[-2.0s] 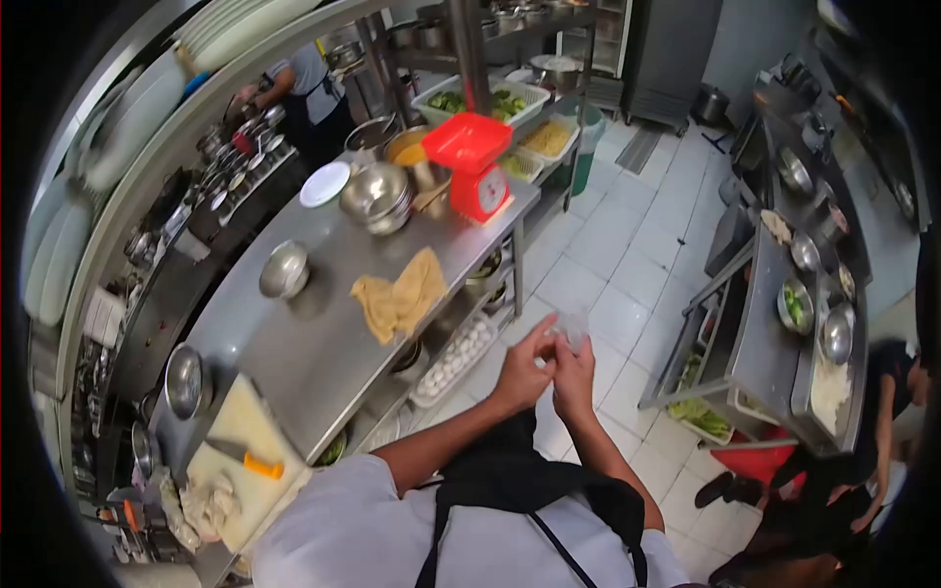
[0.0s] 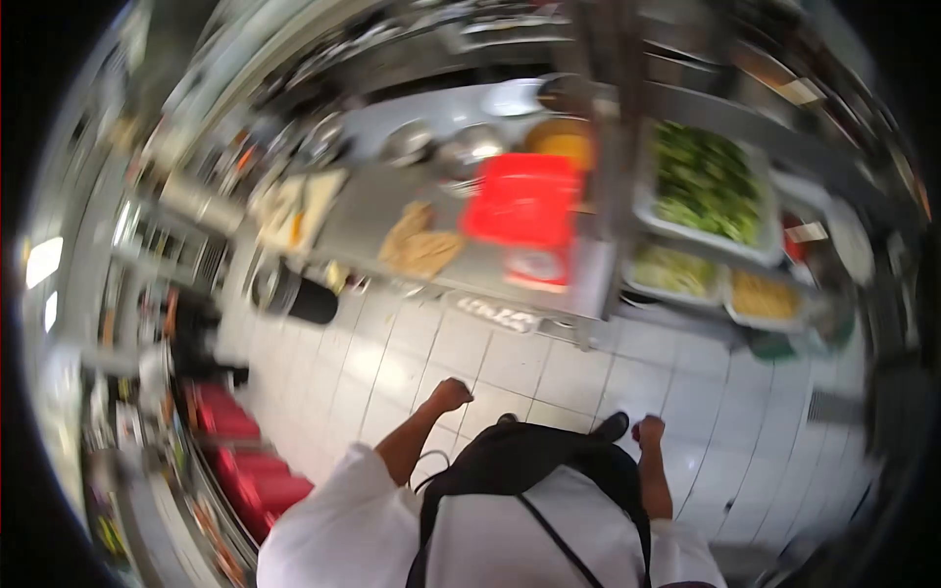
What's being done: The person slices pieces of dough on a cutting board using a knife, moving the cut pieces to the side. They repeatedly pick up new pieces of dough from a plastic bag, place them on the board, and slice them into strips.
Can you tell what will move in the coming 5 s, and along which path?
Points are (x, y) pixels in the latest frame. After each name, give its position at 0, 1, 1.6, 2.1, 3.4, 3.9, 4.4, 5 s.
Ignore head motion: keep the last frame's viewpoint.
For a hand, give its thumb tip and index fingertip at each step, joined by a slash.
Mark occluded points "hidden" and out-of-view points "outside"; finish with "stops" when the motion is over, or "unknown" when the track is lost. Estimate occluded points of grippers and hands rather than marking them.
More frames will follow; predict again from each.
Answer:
knife with orange handle: (300, 215) (300, 215) (300, 212) (307, 210) (299, 246) (305, 257) (292, 256) (286, 253)
pale dough piece: hidden hidden (286, 212) (286, 212) (300, 216) stops
left hand: (472, 400)/(466, 399) (321, 386)/(322, 389) (262, 342)/(260, 346) (266, 240)/(262, 230) (289, 220)/(290, 216) stops
right hand: (635, 422)/(634, 423) (343, 307)/(343, 299) (282, 244)/(284, 232) (284, 236)/(289, 220) (278, 251)/(285, 253) (282, 259)/(290, 259) (271, 263)/(278, 261) (269, 259)/(274, 260)

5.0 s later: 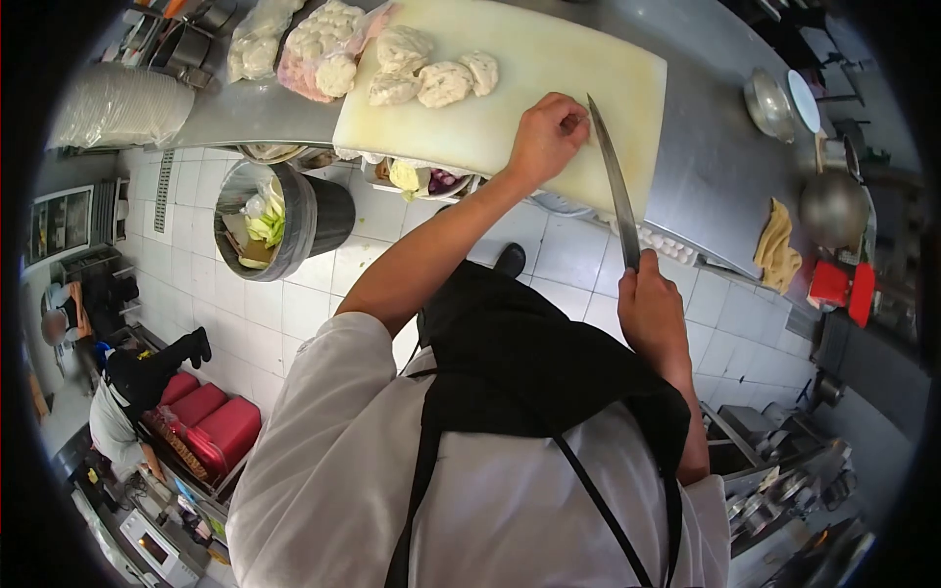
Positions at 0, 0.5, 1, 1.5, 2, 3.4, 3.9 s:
knife with orange handle: (628, 235) (626, 220) (649, 247) (639, 242) (646, 211) (635, 238) (632, 235)
pale dough piece: (578, 125) (586, 124) (579, 117) (577, 123) (557, 125) (584, 125) (585, 128)
left hand: (584, 124)/(582, 115) (583, 123)/(581, 115) (596, 126)/(592, 106) (593, 130)/(594, 121) (568, 135)/(568, 117) (590, 127)/(591, 117) (589, 127)/(590, 118)
right hand: (632, 273)/(639, 272) (629, 250)/(632, 247) (642, 276)/(648, 268) (634, 274)/(640, 268) (640, 246)/(644, 236) (636, 281)/(641, 279) (633, 281)/(640, 277)

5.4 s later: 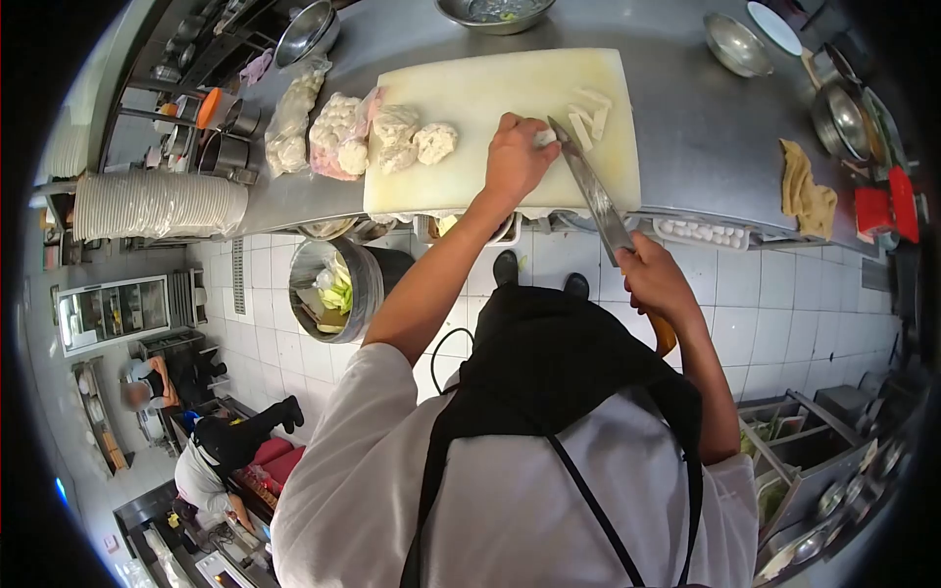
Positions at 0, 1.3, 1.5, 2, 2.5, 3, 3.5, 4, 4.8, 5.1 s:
knife with orange handle: (615, 235) (595, 232) (592, 228) (588, 220) (585, 218) (593, 214) (636, 215) (632, 220) (620, 196) (615, 209)
pale dough piece: (544, 140) (524, 153) (523, 152) (522, 150) (521, 149) (524, 143) (549, 141) (560, 139) (554, 139) (547, 141)
left hand: (554, 145)/(541, 127) (524, 149)/(522, 143) (523, 149)/(520, 143) (526, 149)/(521, 141) (523, 151)/(518, 144) (525, 153)/(520, 144) (544, 161)/(529, 134) (558, 147)/(548, 127) (548, 142)/(543, 133) (541, 138)/(538, 132)
right hand: (621, 251)/(625, 262) (607, 259)/(614, 257) (605, 257)/(612, 254) (601, 250)/(610, 246) (594, 245)/(603, 241) (602, 234)/(613, 236) (643, 240)/(647, 242) (639, 248)/(647, 243) (629, 220)/(637, 215) (630, 239)/(638, 232)

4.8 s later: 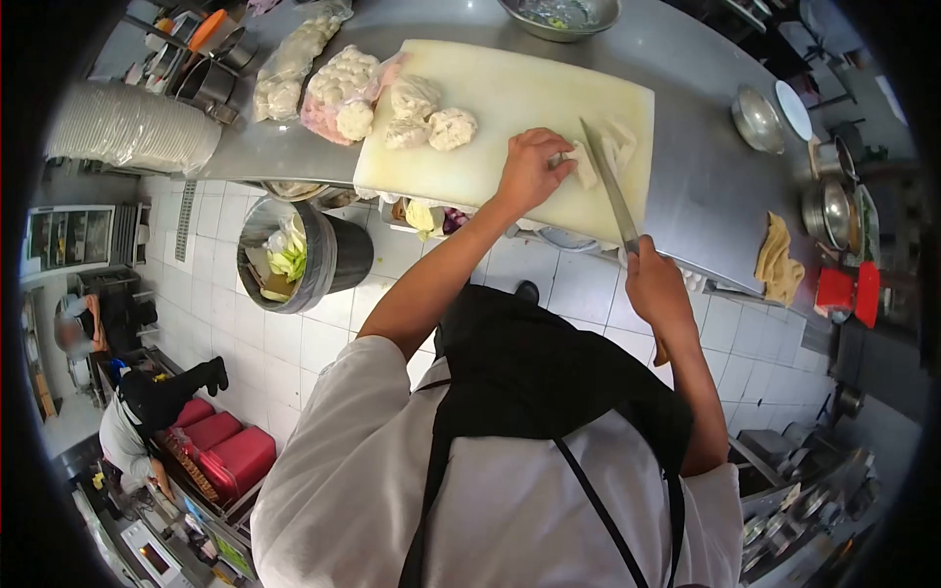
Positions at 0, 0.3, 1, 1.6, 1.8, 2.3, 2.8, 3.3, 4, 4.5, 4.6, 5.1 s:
knife with orange handle: (629, 235) (623, 247) (611, 249) (609, 249) (604, 235) (605, 239) (606, 200) (606, 234) (595, 250) (590, 258) (588, 259) (583, 263)
pale dough piece: (579, 162) (573, 162) (544, 153) (562, 167) (563, 165) (563, 164) (560, 160) (592, 148) stops
pale dough piece: (451, 129) (451, 129) (451, 129) (451, 129) (451, 129) (451, 129) (451, 129) (493, 135) (527, 160) stops
left hand: (571, 162)/(569, 152) (565, 156)/(565, 150) (535, 153)/(539, 139) (555, 164)/(555, 156) (554, 165)/(554, 158) (550, 162)/(551, 155) (541, 164)/(540, 153) (499, 156)/(500, 123) (563, 111)/(547, 76) (565, 118)/(543, 75) (565, 117)/(541, 74) (560, 112)/(536, 74)
right hand: (634, 260)/(639, 256) (632, 278)/(638, 273) (621, 275)/(628, 272) (618, 278)/(624, 269) (610, 259)/(616, 254) (614, 266)/(621, 263) (607, 222)/(614, 219) (610, 254)/(613, 264) (598, 256)/(597, 273) (592, 263)/(584, 279) (591, 265)/(583, 280) (579, 265)/(575, 281)

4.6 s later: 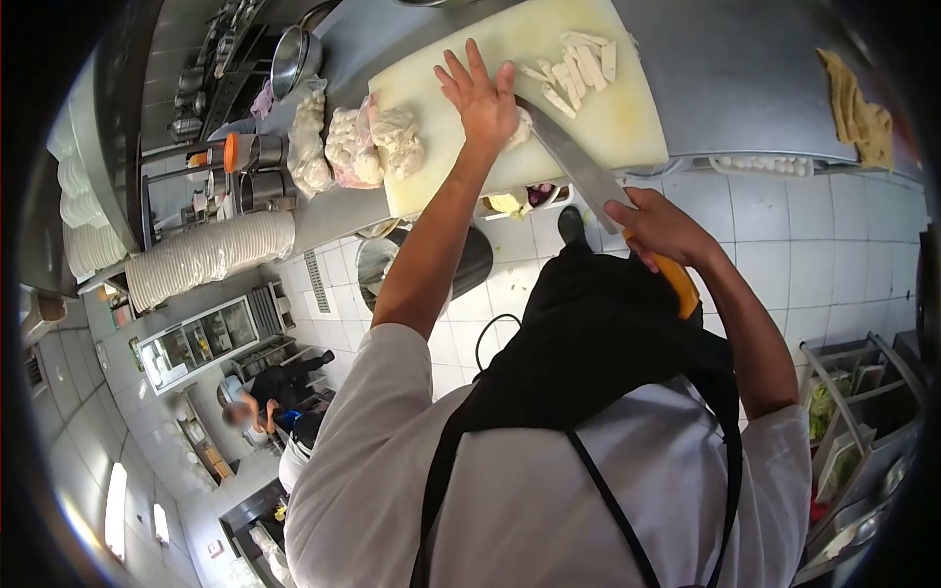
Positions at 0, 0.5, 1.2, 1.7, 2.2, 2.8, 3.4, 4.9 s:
knife with orange handle: (609, 200) (605, 207) (592, 207) (622, 185) (626, 190) (614, 199) (595, 194) (566, 178)
pale dough piece: (513, 128) (515, 129) (508, 131) (532, 114) (518, 102) (510, 120) (504, 124) (502, 132)
left hand: (513, 68)/(469, 44) (504, 67)/(465, 46) (504, 123)/(518, 83) (521, 128)/(545, 103) (512, 119)/(509, 90) (515, 148)/(491, 122) (499, 139)/(490, 124) (492, 141)/(485, 131)
right hand: (611, 206)/(616, 224) (596, 212)/(607, 229) (587, 211)/(600, 221) (653, 219)/(650, 207) (654, 217)/(653, 204) (633, 223)/(639, 204) (615, 226)/(622, 209) (585, 204)/(590, 189)

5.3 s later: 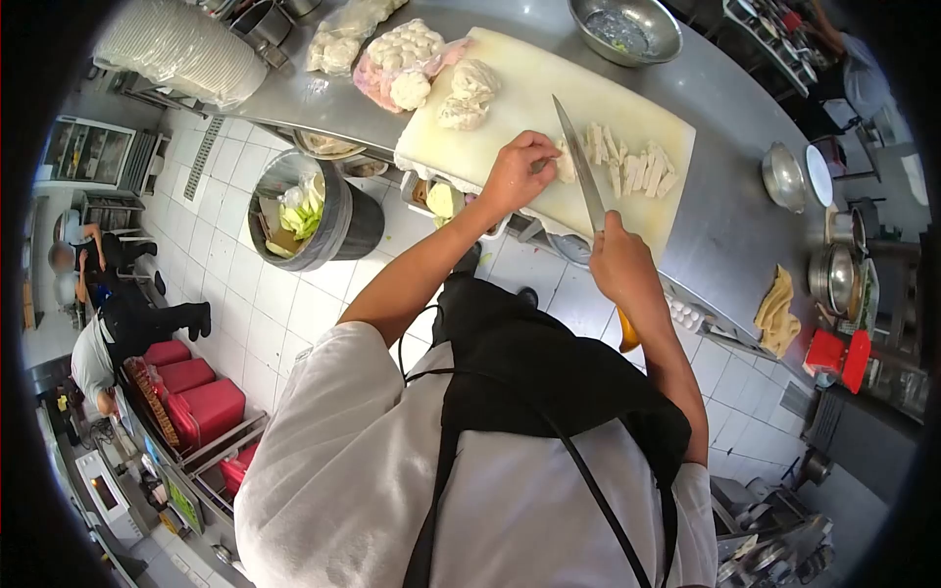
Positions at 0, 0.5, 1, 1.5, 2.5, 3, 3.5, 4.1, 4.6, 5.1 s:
knife with orange handle: (597, 215) (591, 225) (614, 200) (637, 205) (619, 289) (625, 299) (616, 292) (607, 289) (600, 281) (588, 266)
pale dough piece: (563, 162) (556, 166) (587, 151) (629, 137) stops
pale dough piece: (463, 113) (463, 113) (463, 113) (463, 113) (567, 168) (574, 172) stops
left hand: (552, 165)/(557, 154) (554, 165)/(555, 158) (581, 166)/(579, 146) (544, 142)/(540, 115) (569, 191)/(566, 167) (579, 176)/(580, 161) (627, 155)/(625, 109) (625, 147)/(616, 102) (625, 148)/(617, 106) (626, 150)/(622, 108)
right hand: (600, 240)/(606, 233) (600, 257)/(603, 245) (617, 214)/(619, 215) (640, 225)/(640, 222) (627, 301)/(620, 309) (631, 309)/(622, 322) (619, 297)/(609, 309) (608, 288)/(600, 300) (604, 283)/(596, 294) (588, 257)/(581, 266)

